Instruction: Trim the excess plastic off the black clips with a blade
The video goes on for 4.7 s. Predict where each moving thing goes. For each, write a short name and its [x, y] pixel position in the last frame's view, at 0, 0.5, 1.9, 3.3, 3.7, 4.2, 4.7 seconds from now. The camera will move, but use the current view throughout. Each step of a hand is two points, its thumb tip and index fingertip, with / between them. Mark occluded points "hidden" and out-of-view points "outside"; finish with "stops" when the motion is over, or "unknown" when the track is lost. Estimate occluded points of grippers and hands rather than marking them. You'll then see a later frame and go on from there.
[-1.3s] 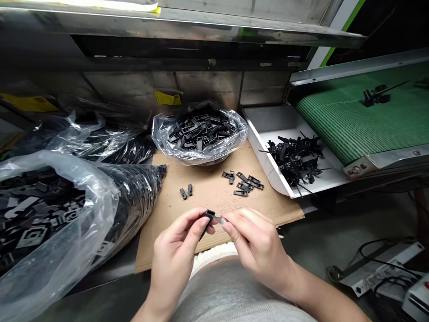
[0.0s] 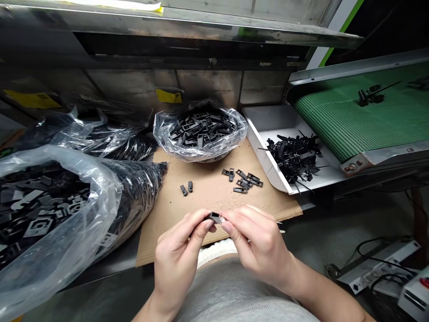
metal utility knife: [248, 224] [244, 218] [252, 218] [243, 210] [259, 220] [259, 221] [255, 214]
long black plastic clip: [232, 175] [232, 175] [232, 175] [209, 212] [216, 212] [216, 214] [215, 208]
left hand: [210, 223]/[216, 216] [212, 222]/[218, 216] [203, 125]/[195, 116] [212, 217]/[215, 210] [211, 220]/[216, 214] [210, 221]/[217, 214] [211, 217]/[218, 210]
right hand: [227, 225]/[216, 226] [235, 213]/[223, 216] [234, 208]/[238, 214] [234, 214]/[226, 200] [232, 216]/[224, 212] [233, 215]/[226, 215] [233, 208]/[227, 208]

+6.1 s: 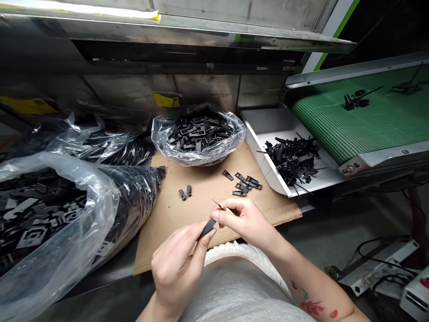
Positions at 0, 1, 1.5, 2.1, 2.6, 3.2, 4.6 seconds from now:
metal utility knife: [229, 213] [250, 221] [243, 220] [250, 229] [250, 227] [246, 226] [249, 238]
long black plastic clip: [208, 227] [217, 222] [214, 214] [211, 220] [212, 221] [211, 223] [213, 230]
left hand: [209, 234]/[214, 227] [211, 212]/[212, 208] [211, 218]/[215, 209] [206, 226]/[212, 216] [206, 226]/[214, 218] [205, 228]/[213, 221] [210, 224]/[216, 238]
right hand: [212, 214]/[218, 227] [225, 217]/[227, 228] [234, 220]/[224, 210] [233, 225]/[222, 226] [232, 227]/[222, 227] [236, 221]/[225, 225] [233, 234]/[224, 241]

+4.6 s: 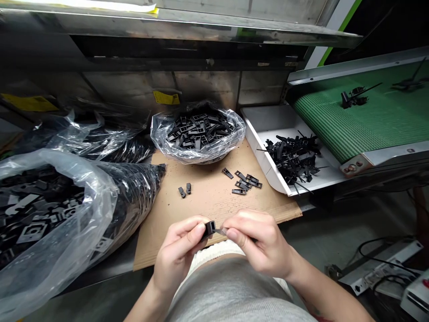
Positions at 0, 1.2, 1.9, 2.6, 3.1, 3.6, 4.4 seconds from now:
metal utility knife: [245, 237] [249, 234] [283, 213] [272, 194] [232, 208] [228, 212] [261, 199]
long black plastic clip: [209, 229] [221, 220] hidden hidden hidden hidden hidden
long black plastic clip: [227, 173] [227, 173] [227, 173] [244, 189] [193, 219] [198, 204] [216, 198]
left hand: [207, 223]/[213, 236] [220, 217]/[225, 227] [207, 125]/[203, 123] [244, 190]/[243, 186] [206, 219]/[205, 207] [198, 206]/[200, 202] [216, 201]/[220, 196]
right hand: [229, 233]/[220, 240] [227, 219]/[229, 231] [259, 211]/[264, 211] [256, 194]/[257, 195] [211, 208]/[207, 202] [206, 209]/[204, 209] [239, 196]/[231, 194]

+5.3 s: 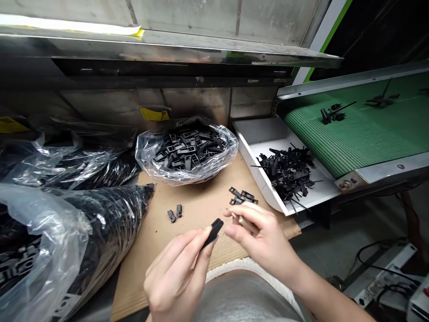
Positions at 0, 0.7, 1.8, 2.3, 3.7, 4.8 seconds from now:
metal utility knife: [243, 223] [253, 238] [244, 235] [248, 238] [253, 231] [249, 252]
long black plastic clip: [212, 233] [219, 243] [207, 231] [208, 232] [216, 242] [216, 254]
left hand: [206, 244]/[215, 236] [220, 248]/[224, 240] [208, 229]/[212, 228] [205, 238]/[212, 227] [210, 243]/[219, 233] [210, 249]/[219, 251]
right hand: [225, 225]/[222, 224] [230, 228]/[229, 240] [236, 243]/[224, 227] [226, 233]/[219, 235] [230, 226]/[225, 235] [233, 248]/[227, 258]

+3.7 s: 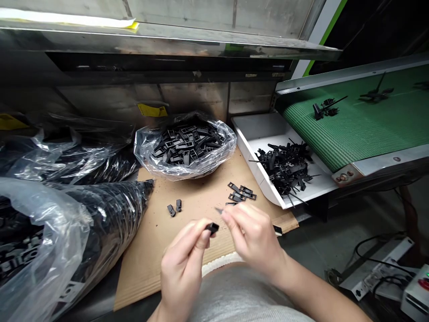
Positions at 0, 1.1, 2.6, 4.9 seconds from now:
metal utility knife: [248, 221] [244, 240] [235, 225] [278, 158]
long black plastic clip: [211, 229] [210, 238] [212, 238] hidden
black plastic sprue with branches: [325, 108] [325, 108] [325, 108] [234, 167]
left hand: [207, 233]/[215, 223] [207, 237]/[215, 240] [212, 232]/[216, 252] [183, 232]/[181, 217]
right hand: [226, 216]/[221, 225] [228, 236]/[222, 246] [224, 233]/[224, 239] [253, 159]/[253, 166]

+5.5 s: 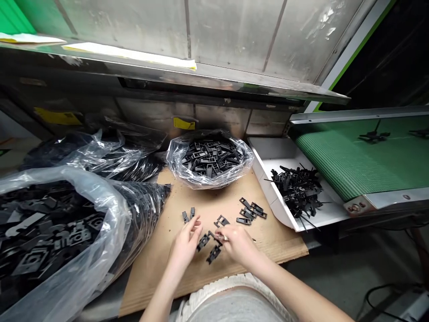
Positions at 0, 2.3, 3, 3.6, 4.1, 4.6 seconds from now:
metal utility knife: [227, 239] [260, 229] [270, 236] [273, 241] [279, 238] [267, 229]
wide black plastic clip: [214, 254] [231, 218] [242, 226] [244, 234] [247, 236] [254, 245]
short black plastic clip: [203, 241] hidden hidden [227, 223] stops
left hand: [205, 228]/[205, 219] [225, 229]/[220, 222] [233, 237]/[234, 225] [235, 244]/[235, 230] [238, 246]/[238, 234] [244, 250]/[243, 239]
right hand: [219, 239]/[213, 241] [252, 228]/[242, 217] [255, 241]/[242, 235] [264, 241]/[252, 236] [268, 230]/[256, 223] [252, 225]/[255, 239]

